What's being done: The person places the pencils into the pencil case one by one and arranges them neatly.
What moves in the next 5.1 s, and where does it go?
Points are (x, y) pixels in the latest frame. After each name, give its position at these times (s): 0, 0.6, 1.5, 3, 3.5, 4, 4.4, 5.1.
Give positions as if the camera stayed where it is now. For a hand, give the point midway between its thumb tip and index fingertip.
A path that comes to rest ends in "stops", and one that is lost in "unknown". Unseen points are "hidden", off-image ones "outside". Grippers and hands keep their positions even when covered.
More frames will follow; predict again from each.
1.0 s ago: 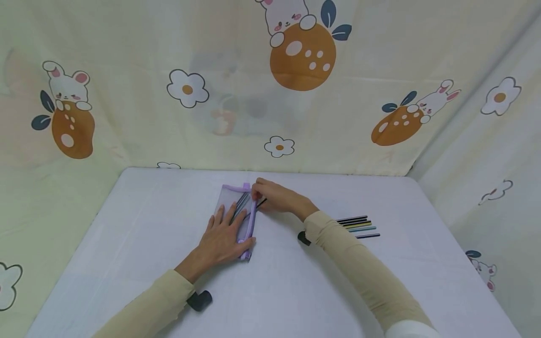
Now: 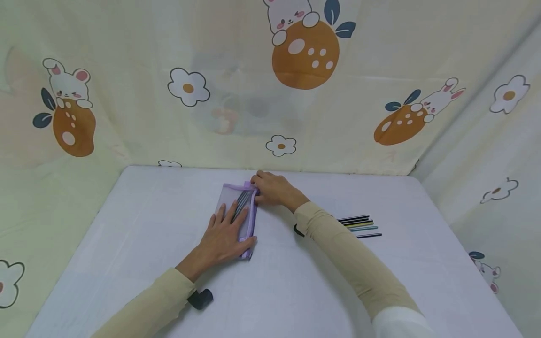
black pencil: hidden hidden (337, 220) (335, 219) (335, 218) (337, 214) (332, 210) (309, 205)
right hand: (263, 191) (276, 200) (332, 213) (353, 215) (354, 215) (355, 212) (348, 206) (325, 202)

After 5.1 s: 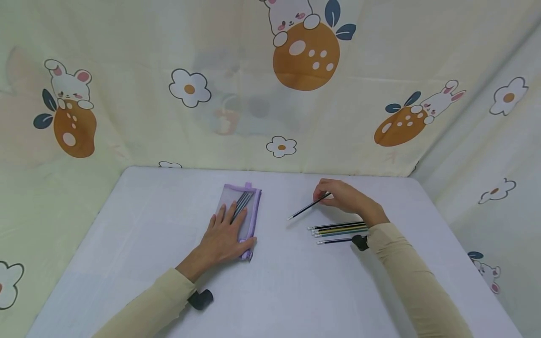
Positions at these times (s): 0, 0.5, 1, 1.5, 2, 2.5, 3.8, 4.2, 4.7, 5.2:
black pencil: (309, 207) (286, 210) (267, 215) (256, 213) (249, 212) (246, 212) hidden hidden hidden hidden
right hand: (325, 203) (304, 203) (285, 205) (273, 206) (268, 197) (266, 191) (301, 205) (328, 215) (349, 219) (359, 219)

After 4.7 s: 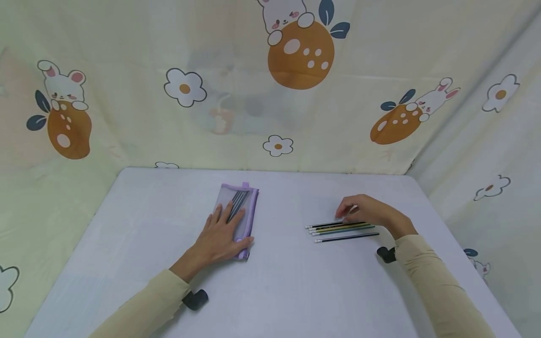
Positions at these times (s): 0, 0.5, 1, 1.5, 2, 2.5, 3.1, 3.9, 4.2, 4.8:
black pencil with white markings: (336, 223) (336, 223) (335, 222) (333, 220) (332, 216) (315, 210) (289, 206) (274, 209) stops
right hand: (346, 217) (356, 217) (357, 217) (355, 216) (352, 210) (335, 204) (310, 200) (295, 200) stops

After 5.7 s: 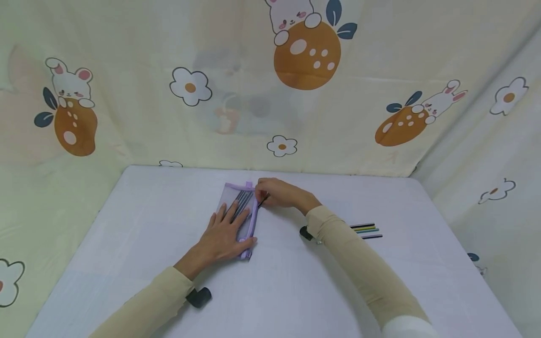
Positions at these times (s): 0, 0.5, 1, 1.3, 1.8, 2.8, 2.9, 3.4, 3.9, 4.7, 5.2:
black pencil with white markings: (254, 212) (247, 211) (244, 210) hidden hidden hidden hidden hidden hidden hidden hidden
right hand: (270, 202) (263, 192) (263, 191) (274, 194) (299, 195) (350, 220) (354, 221) (360, 223) (360, 223) (359, 222) (354, 217)

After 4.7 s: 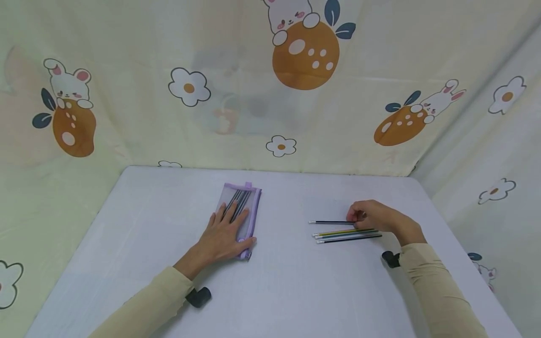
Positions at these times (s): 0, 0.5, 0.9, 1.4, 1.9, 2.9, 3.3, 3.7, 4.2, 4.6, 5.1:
black pencil: (338, 223) (335, 221) (332, 216) (314, 210) (290, 211) (257, 213) (252, 211) (249, 211) (244, 210) (245, 210) hidden
right hand: (358, 222) (354, 216) (347, 212) (331, 207) (309, 204) (274, 205) (266, 197) (266, 195) (260, 191) (264, 193) (293, 203)

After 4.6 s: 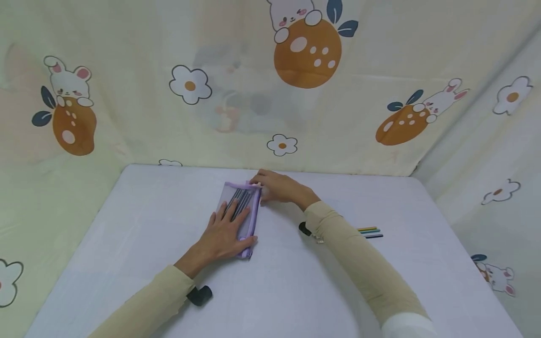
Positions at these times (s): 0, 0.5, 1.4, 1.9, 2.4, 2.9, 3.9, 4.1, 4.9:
yellow pencil: (365, 229) (365, 229) (365, 229) (365, 229) (343, 227) (342, 227) (336, 217) (326, 214) (278, 212)
right hand: (264, 193) (293, 202) (349, 225) (358, 227) (360, 225) (361, 225) (353, 215) (343, 212) (301, 204)

